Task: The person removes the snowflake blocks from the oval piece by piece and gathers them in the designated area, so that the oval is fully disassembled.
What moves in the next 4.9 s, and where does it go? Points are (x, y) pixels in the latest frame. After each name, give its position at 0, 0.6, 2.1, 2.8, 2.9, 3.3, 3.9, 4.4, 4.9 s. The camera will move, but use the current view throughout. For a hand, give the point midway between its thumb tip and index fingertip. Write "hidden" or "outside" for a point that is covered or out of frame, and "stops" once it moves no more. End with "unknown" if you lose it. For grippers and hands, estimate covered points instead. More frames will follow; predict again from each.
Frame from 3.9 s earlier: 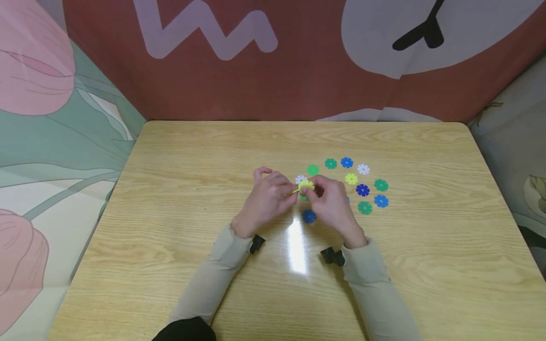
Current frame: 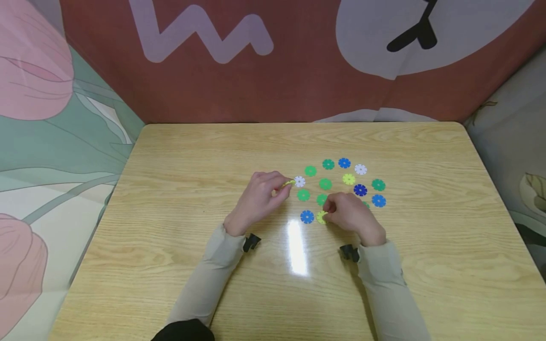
yellow snowflake block: (289, 182) (298, 184) (304, 189) (306, 188) (306, 188) (306, 188) (307, 188) (312, 184) (312, 185)
pink snowflake block: hidden hidden (291, 189) (288, 191) (288, 191) (285, 192) (282, 194) (281, 192) (280, 188)
left hand: (292, 188) (300, 184) (305, 193) (306, 197) (305, 197) (304, 198) (303, 199) (304, 197) (300, 192)
right hand: (326, 216) (308, 193) (305, 192) (306, 189) (306, 189) (304, 191) (305, 190) (310, 186) (310, 189)

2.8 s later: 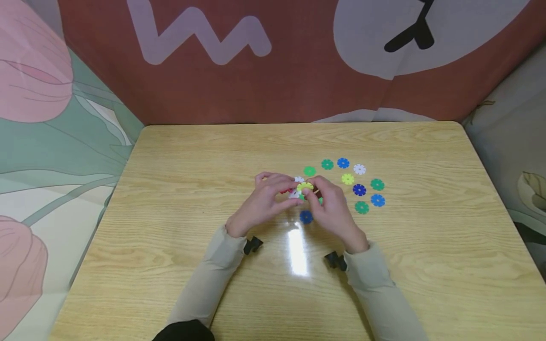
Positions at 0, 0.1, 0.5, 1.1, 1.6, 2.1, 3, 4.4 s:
yellow snowflake block: (305, 188) (304, 187) (304, 188) (306, 187) (310, 184) (311, 185) (292, 208) (286, 215)
pink snowflake block: (287, 191) (286, 191) (284, 192) (280, 194) (279, 192) (278, 188) (276, 187) (282, 189)
right hand: (304, 189) (304, 189) (302, 191) (304, 190) (308, 186) (309, 189) (295, 212) (299, 188)

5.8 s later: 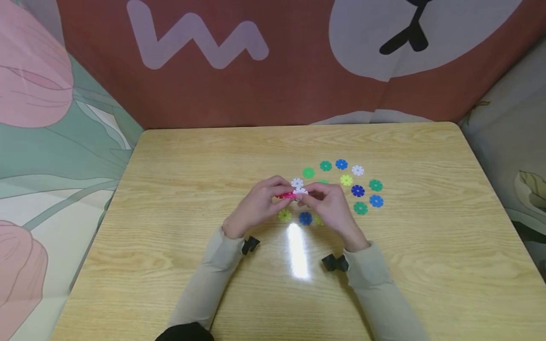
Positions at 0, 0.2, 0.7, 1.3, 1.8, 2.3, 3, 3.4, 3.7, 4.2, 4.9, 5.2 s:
white snowflake block: (299, 192) (301, 192) (303, 193) (305, 193) (308, 190) (310, 189) (304, 190) (290, 198) (285, 198) stops
pink snowflake block: (288, 195) (288, 197) (289, 198) (291, 199) (291, 195) (291, 189) (286, 182) (285, 180) (285, 180) (286, 181) (290, 181) (292, 181)
pink snowflake block: (279, 197) (279, 200) (280, 202) (280, 202) (281, 201) (279, 195) (274, 188) (272, 187) (272, 187) (272, 188) (276, 184) (277, 184)
left hand: (297, 198) (296, 199) (297, 199) (298, 199) (299, 198) (296, 193) (291, 185) (290, 184) (289, 183) (290, 184) (291, 180) (293, 181)
right hand: (300, 196) (300, 196) (301, 197) (303, 197) (305, 195) (308, 193) (303, 193) (293, 198) (289, 199) (287, 199) (294, 182) (291, 186)

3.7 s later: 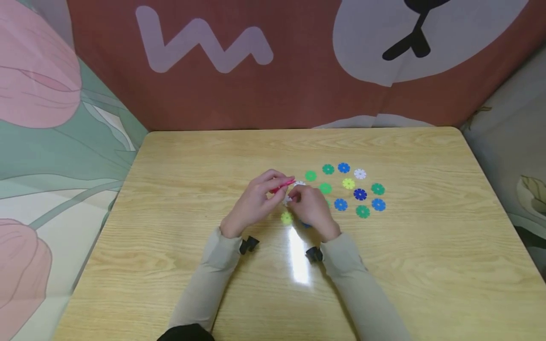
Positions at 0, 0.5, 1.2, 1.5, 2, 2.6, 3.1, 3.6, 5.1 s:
pink snowflake block: (288, 182) (289, 183) (293, 183) (295, 184) (297, 186) (298, 187) (299, 187) (299, 187) (308, 181)
right hand: (291, 201) (290, 201) (297, 184) (295, 188) (295, 189) (295, 190) (296, 191) (297, 191) (305, 184)

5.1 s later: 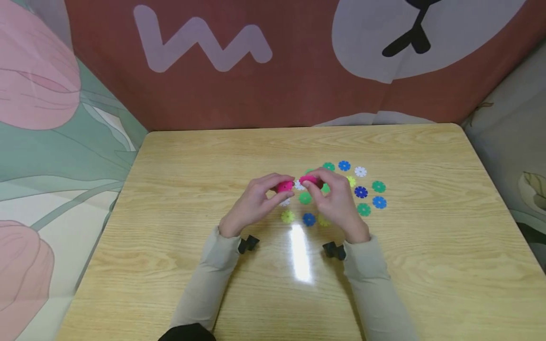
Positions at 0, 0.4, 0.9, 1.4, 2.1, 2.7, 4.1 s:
pink snowflake block: (308, 180) (327, 180) (347, 193) (344, 210) (344, 223) stops
right hand: (305, 183) (325, 184) (348, 195) (347, 213) (347, 222) stops

